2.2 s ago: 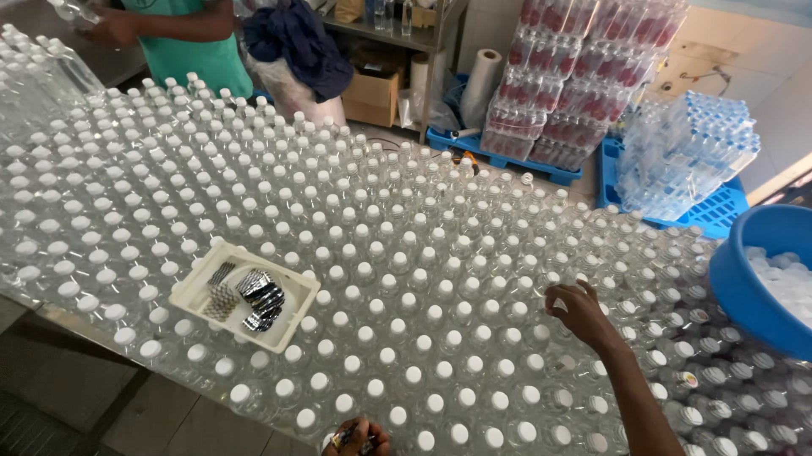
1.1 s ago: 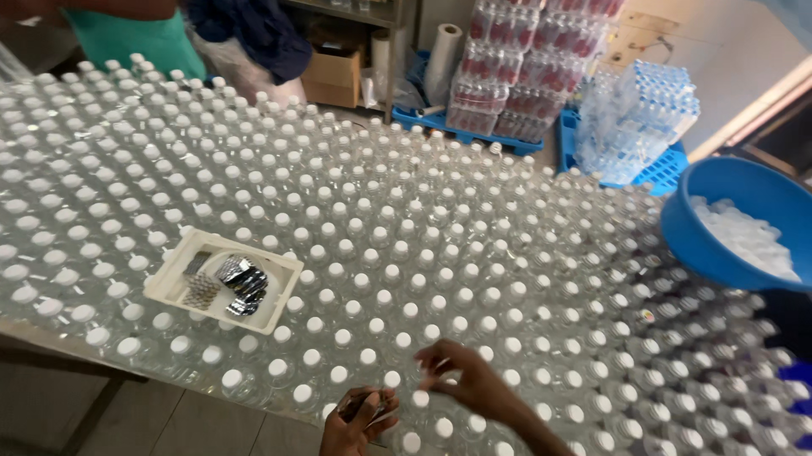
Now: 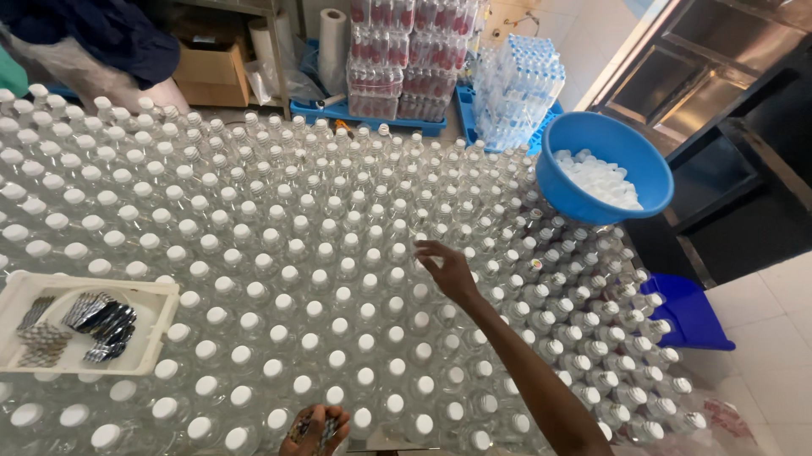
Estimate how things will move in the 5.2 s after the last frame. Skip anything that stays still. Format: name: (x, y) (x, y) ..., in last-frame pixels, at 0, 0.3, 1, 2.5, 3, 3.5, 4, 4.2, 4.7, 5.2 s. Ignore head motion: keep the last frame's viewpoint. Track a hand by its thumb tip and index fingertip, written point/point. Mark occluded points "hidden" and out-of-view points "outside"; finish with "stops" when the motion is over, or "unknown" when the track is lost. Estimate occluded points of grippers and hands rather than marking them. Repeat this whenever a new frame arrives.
bunch of printed plastic cap seals: (321, 432) (318, 445) (338, 424) (280, 445) (312, 432) (347, 395) (365, 398) (357, 401) (332, 411) (337, 415)
clear plastic cap seal: hidden hidden hidden hidden hidden hidden (391, 382) (385, 383) (418, 309) (421, 317)
left hand: (318, 414)/(331, 420) (310, 431)/(322, 430) (335, 416)/(341, 406) (259, 423)/(278, 421) (296, 415)/(314, 416) (368, 390)/(368, 393) (384, 400)/(380, 398) (373, 398)/(369, 399) (337, 409)/(336, 407) (343, 409)/(344, 407)
right hand: (417, 263)/(415, 248) (423, 265)/(416, 258) (430, 284)/(425, 268) (422, 293)/(417, 284) (421, 304)/(425, 298) (389, 391)/(391, 366) (396, 393)/(395, 375) (396, 382)/(391, 367) (425, 321)/(416, 311) (426, 334)/(427, 331)

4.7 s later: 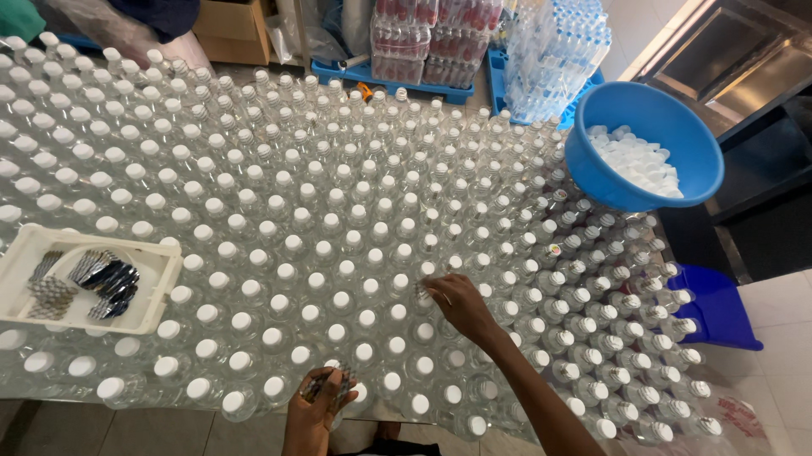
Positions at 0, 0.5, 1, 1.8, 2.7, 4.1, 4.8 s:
bunch of printed plastic cap seals: (330, 384) (335, 387) (362, 377) (338, 395) (348, 396) (357, 398) (393, 389)
left hand: (335, 382)/(334, 380) (340, 383)/(343, 380) (383, 372)/(375, 376) (340, 384)/(347, 385) (354, 389)/(361, 383) (369, 390)/(369, 397) (415, 393)/(405, 361)
right hand: (430, 302)/(422, 290) (430, 315)/(431, 312) (391, 372)/(389, 354) (428, 333)/(424, 322) (429, 352)/(431, 339) (430, 369)/(424, 353) (432, 370)/(422, 356)

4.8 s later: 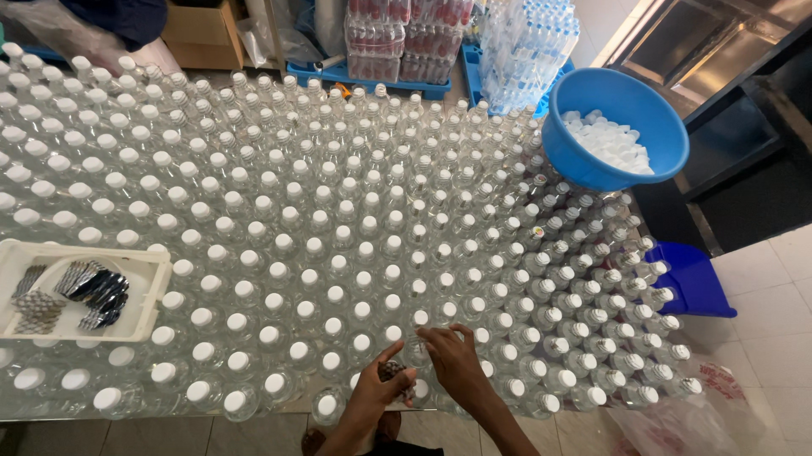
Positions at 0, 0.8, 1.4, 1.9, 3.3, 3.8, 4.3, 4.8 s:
bunch of printed plastic cap seals: (393, 374) (389, 372) (389, 407) (363, 433) (360, 422) (348, 419) (335, 416) (337, 417)
clear plastic cap seal: hidden hidden (411, 409) (420, 374) hidden hidden hidden hidden
clear plastic cap seal: hidden hidden hidden hidden hidden (375, 409) (385, 362) (392, 368)
left hand: (415, 375)/(402, 347) (415, 372)/(405, 358) (391, 400)/(398, 402) (366, 424)/(374, 425) (375, 420)/(376, 421) (360, 420)/(361, 420) (333, 415)/(336, 416) (336, 414)/(340, 416)
right hand: (429, 353)/(419, 341) (425, 374)/(423, 360) (419, 412)/(426, 395) (421, 383)/(423, 366) (373, 443)/(382, 415) (381, 418)/(381, 395) (392, 368)/(382, 360) (397, 385)/(399, 384)

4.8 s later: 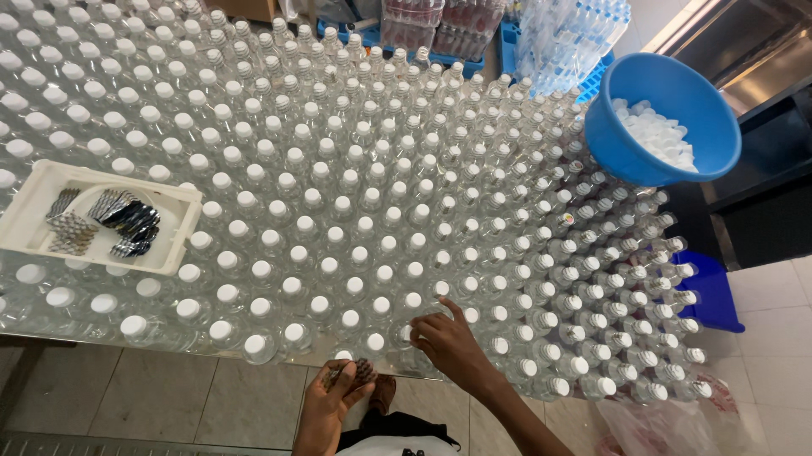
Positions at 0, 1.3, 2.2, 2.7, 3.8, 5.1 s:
bunch of printed plastic cap seals: (351, 372) (383, 350) (359, 336) (339, 331) (346, 327) (307, 336)
clear plastic cap seal: hidden (407, 335) (414, 280) (411, 298) (409, 301) hidden
left hand: (351, 370)/(354, 372) (398, 348)/(391, 352) (367, 336)/(359, 337) (340, 337)/(337, 337) (349, 330)/(344, 331) (314, 330)/(310, 333)
right hand: (413, 350)/(415, 349) (418, 336)/(411, 316) (418, 292)/(414, 276) (422, 314)/(417, 304) (420, 322)/(403, 302) (416, 265)/(407, 259)

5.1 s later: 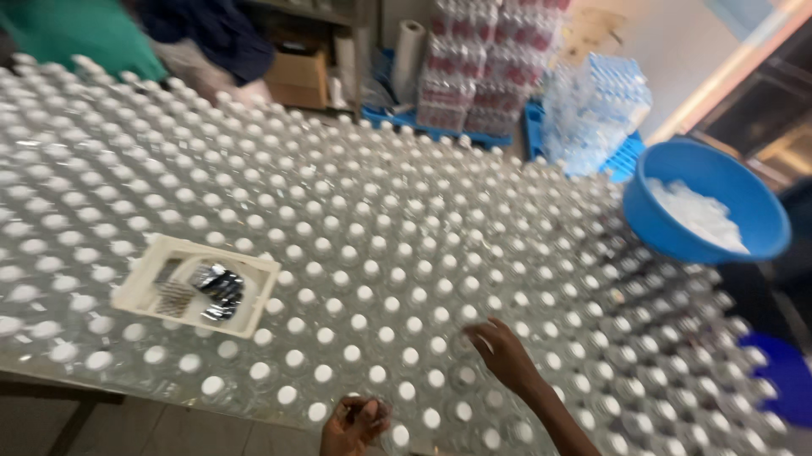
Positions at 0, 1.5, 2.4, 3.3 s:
bunch of printed plastic cap seals: (363, 410) (405, 402) (371, 419) (367, 414)
clear plastic cap seal: hidden (435, 397) (478, 309) (477, 320)
left hand: (371, 405)/(366, 408) (420, 401)/(410, 398) (374, 417)/(367, 415) (374, 410)/(368, 411)
right hand: (472, 346)/(463, 339) (443, 409)/(450, 392) (478, 317)/(471, 308) (475, 337)/(479, 332)

